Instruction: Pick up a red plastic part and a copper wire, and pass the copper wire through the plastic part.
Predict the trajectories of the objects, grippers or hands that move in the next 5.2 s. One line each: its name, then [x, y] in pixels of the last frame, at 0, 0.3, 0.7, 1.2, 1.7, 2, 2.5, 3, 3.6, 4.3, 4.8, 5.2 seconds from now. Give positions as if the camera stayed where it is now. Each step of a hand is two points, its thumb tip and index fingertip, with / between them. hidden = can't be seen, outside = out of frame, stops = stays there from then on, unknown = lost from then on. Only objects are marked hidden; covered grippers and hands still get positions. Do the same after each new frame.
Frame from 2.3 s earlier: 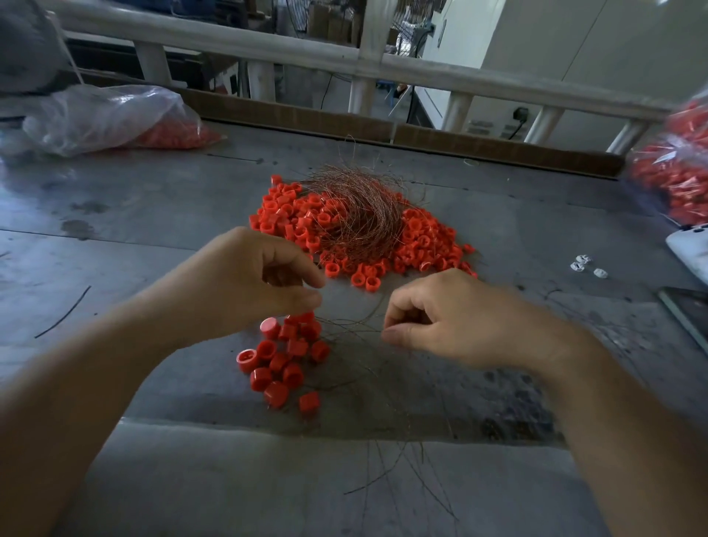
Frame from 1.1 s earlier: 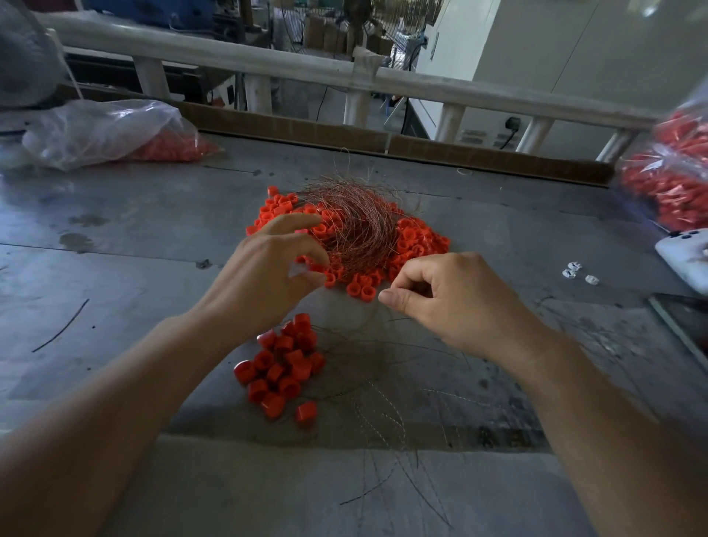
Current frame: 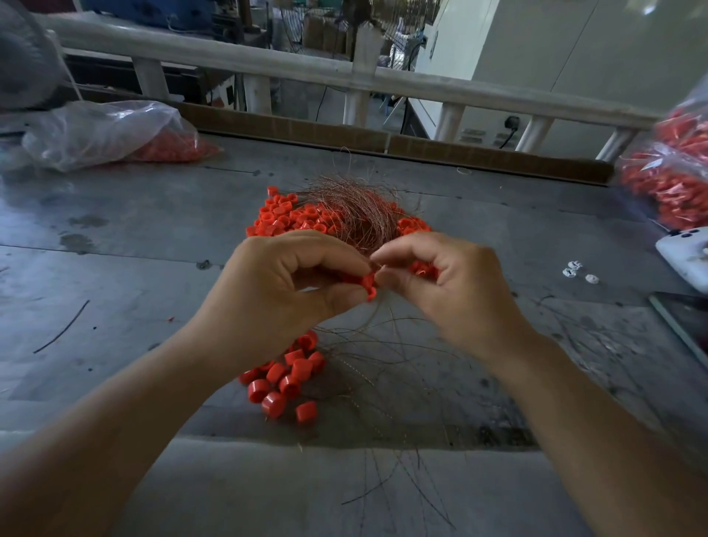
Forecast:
red plastic cap: [366, 283] [338, 267] [347, 271] [342, 260] [351, 265] [353, 265] [353, 264] [358, 271] [353, 268] [353, 272] [353, 277] [351, 278]
thin copper wire: [377, 277] [419, 208] [373, 266] [379, 260] [376, 265] [371, 269] [372, 271] [374, 306] [375, 311] stops
small red plastic insert: hidden hidden hidden hidden hidden hidden hidden hidden hidden [428, 262] [397, 258] [383, 261]
left hand: [381, 295]/[386, 268] [346, 283]/[355, 256] [361, 297]/[367, 257] [351, 288]/[370, 245] [352, 290]/[367, 250] [347, 288]/[372, 250] [343, 284]/[370, 240] [345, 294]/[379, 261] [343, 292]/[373, 262] [345, 292]/[372, 266] [344, 294]/[372, 265] [345, 295]/[368, 276]
right hand: [371, 272]/[363, 257] [441, 200]/[449, 191] [372, 263]/[371, 261] [381, 256]/[378, 257] [377, 258]/[374, 259] [371, 269]/[368, 269] [373, 269]/[369, 271] [363, 292]/[390, 265] [431, 251]/[432, 255] [427, 260]/[430, 259] [401, 256]/[388, 250] [380, 273]/[370, 255]

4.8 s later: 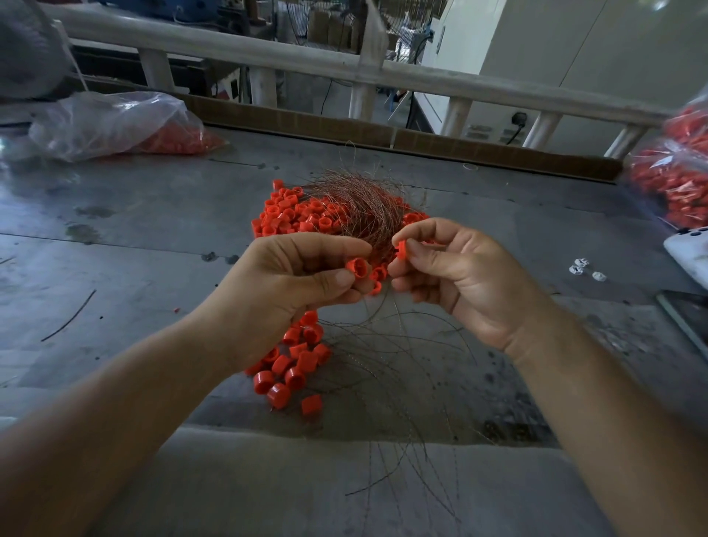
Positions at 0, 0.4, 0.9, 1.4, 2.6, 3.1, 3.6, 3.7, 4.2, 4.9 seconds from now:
red plastic cap: [357, 268] [356, 269] [357, 274] [357, 278] [366, 299] [360, 305] [327, 252] [323, 251] [283, 281] [243, 312]
thin copper wire: [379, 307] [379, 308] [373, 317] [370, 322] [374, 346] [370, 355] [356, 267] [348, 272] [350, 282] [326, 320]
small red plastic insert: [402, 250] [387, 253] [366, 274] [363, 278] hidden hidden hidden hidden hidden hidden
left hand: [348, 285]/[377, 257] [350, 286]/[373, 268] [353, 290]/[375, 264] [354, 296]/[370, 268] [389, 328]/[383, 241] [381, 322]/[384, 241] [316, 253]/[352, 210] [312, 255]/[349, 209] [327, 295]/[330, 263] [286, 253]/[294, 231]
right hand: [406, 248]/[393, 242] [385, 265]/[375, 246] [351, 289]/[355, 262] [352, 293]/[353, 269] [351, 305]/[351, 293] [342, 313]/[346, 308] [366, 280]/[355, 276] [364, 283]/[353, 282] [368, 286]/[368, 295] [360, 311]/[369, 318]

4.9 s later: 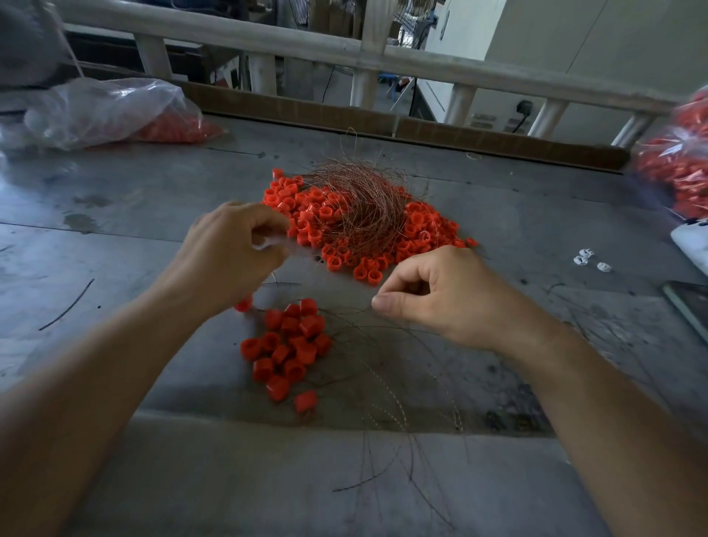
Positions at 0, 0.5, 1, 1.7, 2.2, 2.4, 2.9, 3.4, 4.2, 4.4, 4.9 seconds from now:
red plastic cap: hidden hidden [292, 241] [313, 250] [315, 251] [316, 252] [316, 254] [340, 263] [332, 251] [329, 247] [323, 238]
thin copper wire: hidden hidden hidden hidden hidden hidden hidden [356, 273] [365, 267] [364, 252] [384, 222]
left hand: [286, 242]/[294, 220] [266, 233]/[281, 198] [285, 239]/[294, 220] [327, 261]/[331, 242] [332, 263]/[334, 244] [331, 265]/[335, 246] [334, 267]/[337, 248] [355, 280]/[383, 240] [363, 275]/[366, 268] [355, 259]/[361, 255] [340, 265]/[341, 228]
right hand: [360, 300]/[370, 307] [360, 297]/[368, 306] [362, 289]/[367, 298] [398, 249]/[397, 231] [393, 244]/[400, 226] [388, 252]/[395, 235] [381, 263]/[396, 227] [353, 283]/[355, 265] [354, 265]/[349, 214] [367, 252]/[367, 239] [428, 203]/[427, 198]

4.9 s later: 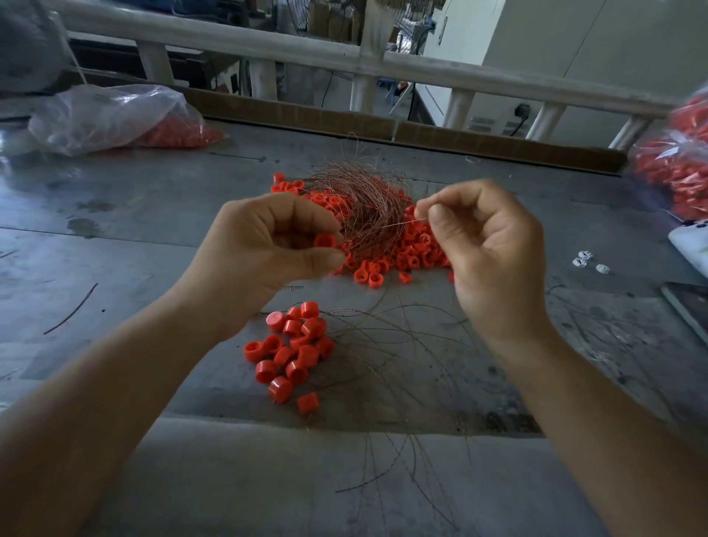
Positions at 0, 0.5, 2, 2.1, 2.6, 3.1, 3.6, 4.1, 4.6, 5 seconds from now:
red plastic cap: [325, 241] [329, 245] [353, 246] [355, 247] [357, 246] [356, 240] [360, 250] [354, 246] [356, 252] [356, 261]
thin copper wire: [385, 226] [448, 194] [374, 244] [373, 248] [378, 250] [375, 254] [379, 262] [379, 302] stops
small red plastic insert: hidden hidden hidden hidden hidden hidden hidden hidden [409, 262] [390, 246]
left hand: [343, 268]/[343, 232] [341, 272]/[349, 235] [359, 281]/[373, 241] [351, 280]/[375, 238] [350, 272]/[376, 235] [345, 266]/[374, 227] [348, 273]/[378, 244] [343, 267]/[372, 239] [348, 269]/[377, 243] [349, 277]/[364, 257]
right hand: [429, 206]/[427, 202] [531, 166]/[536, 160] [379, 238]/[374, 242] [378, 244]/[373, 248] [382, 242]/[379, 247] [377, 249]/[374, 253] [368, 259]/[364, 264] [416, 256]/[408, 251] [404, 266]/[398, 254] [380, 260]/[383, 234]

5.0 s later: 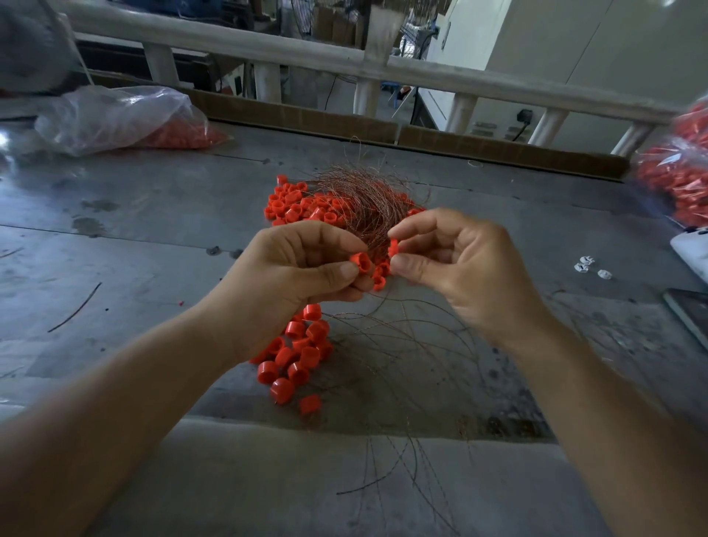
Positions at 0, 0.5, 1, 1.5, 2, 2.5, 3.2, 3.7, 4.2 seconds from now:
red plastic cap: [360, 262] [361, 265] [360, 272] [366, 284] [363, 287] [366, 290] [373, 297] [369, 298] [344, 257]
thin copper wire: [382, 304] [378, 308] [376, 314] [376, 327] [375, 330] [376, 333] [379, 345] [382, 344] [372, 269]
small red plastic insert: [394, 248] [373, 264] [368, 272] hidden hidden hidden hidden hidden hidden
left hand: [353, 278]/[368, 259] [358, 279]/[371, 261] [358, 286]/[372, 267] [362, 295]/[378, 282] [361, 302]/[382, 288] [363, 304]/[386, 291] [392, 325]/[389, 259] [390, 321]/[397, 248] [345, 253]/[358, 204]
right hand: [383, 262]/[387, 236] [361, 276]/[362, 249] [361, 283]/[357, 246] [361, 295]/[362, 268] [359, 298]/[357, 269] [358, 302]/[360, 278] [353, 306]/[352, 293] [362, 302]/[353, 293] [361, 276]/[352, 255]

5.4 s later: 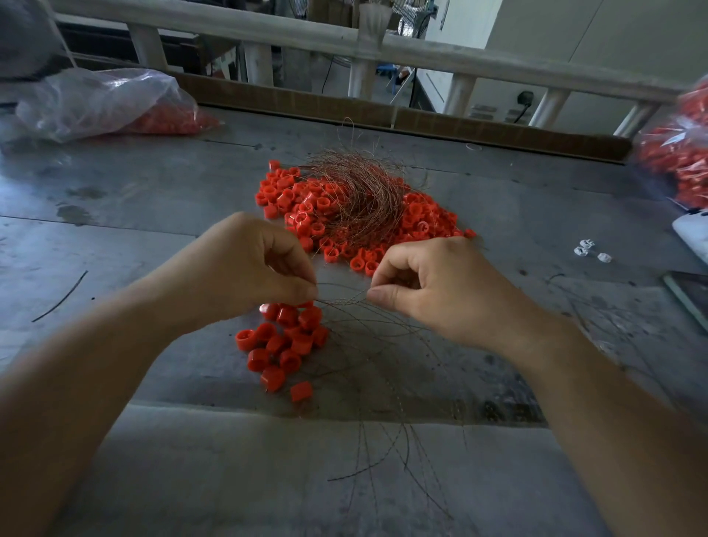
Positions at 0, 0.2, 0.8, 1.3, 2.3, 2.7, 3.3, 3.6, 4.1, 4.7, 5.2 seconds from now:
red plastic cap: hidden hidden [291, 245] [295, 242] [322, 247] [329, 248] [345, 248] [330, 241] [336, 246] [349, 232] [351, 231]
thin copper wire: hidden hidden hidden hidden [374, 221] [369, 230] [360, 245] [377, 213] [363, 234] [370, 238] [370, 242]
left hand: [317, 300]/[318, 293] [335, 293]/[325, 291] [301, 251]/[298, 233] [300, 246]/[304, 239] [329, 258]/[342, 237] [349, 268]/[372, 224] [350, 284]/[360, 249] [338, 276]/[353, 240] [343, 277]/[359, 243] [338, 261]/[367, 211] [340, 258]/[369, 218]
right hand: [356, 293]/[366, 295] [353, 304]/[363, 306] [382, 244]/[393, 259] [402, 235]/[406, 238] [378, 219]/[373, 215] [334, 251]/[331, 233] [361, 241]/[351, 228] [406, 204]/[397, 204] [380, 230]/[374, 236] [373, 232]/[372, 246] [373, 235]/[372, 253]

